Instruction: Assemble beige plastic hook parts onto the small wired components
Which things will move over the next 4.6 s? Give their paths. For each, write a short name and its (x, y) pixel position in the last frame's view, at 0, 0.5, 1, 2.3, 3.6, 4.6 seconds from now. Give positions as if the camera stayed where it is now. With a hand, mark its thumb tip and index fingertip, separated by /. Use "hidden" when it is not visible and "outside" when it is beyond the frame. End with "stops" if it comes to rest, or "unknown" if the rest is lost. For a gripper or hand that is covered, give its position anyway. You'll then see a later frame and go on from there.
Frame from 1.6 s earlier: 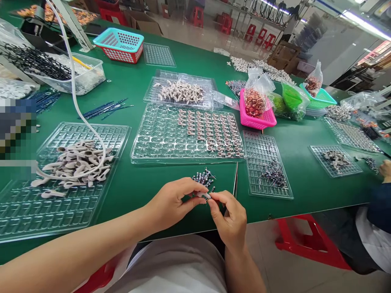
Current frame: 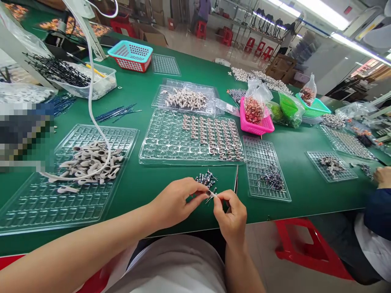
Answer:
beige plastic hook part: (211, 194) (138, 163) (171, 145) (202, 184) (197, 186) (199, 187)
left hand: (204, 195)/(207, 194) (127, 164)/(134, 163) (174, 149)/(175, 145) (203, 186)/(208, 182) (213, 191)/(202, 199) (214, 192)/(205, 199)
right hand: (217, 198)/(215, 203) (210, 204)/(210, 198) (212, 203)/(209, 201) (218, 195)/(214, 197) (214, 201)/(213, 197) (220, 200)/(217, 201)

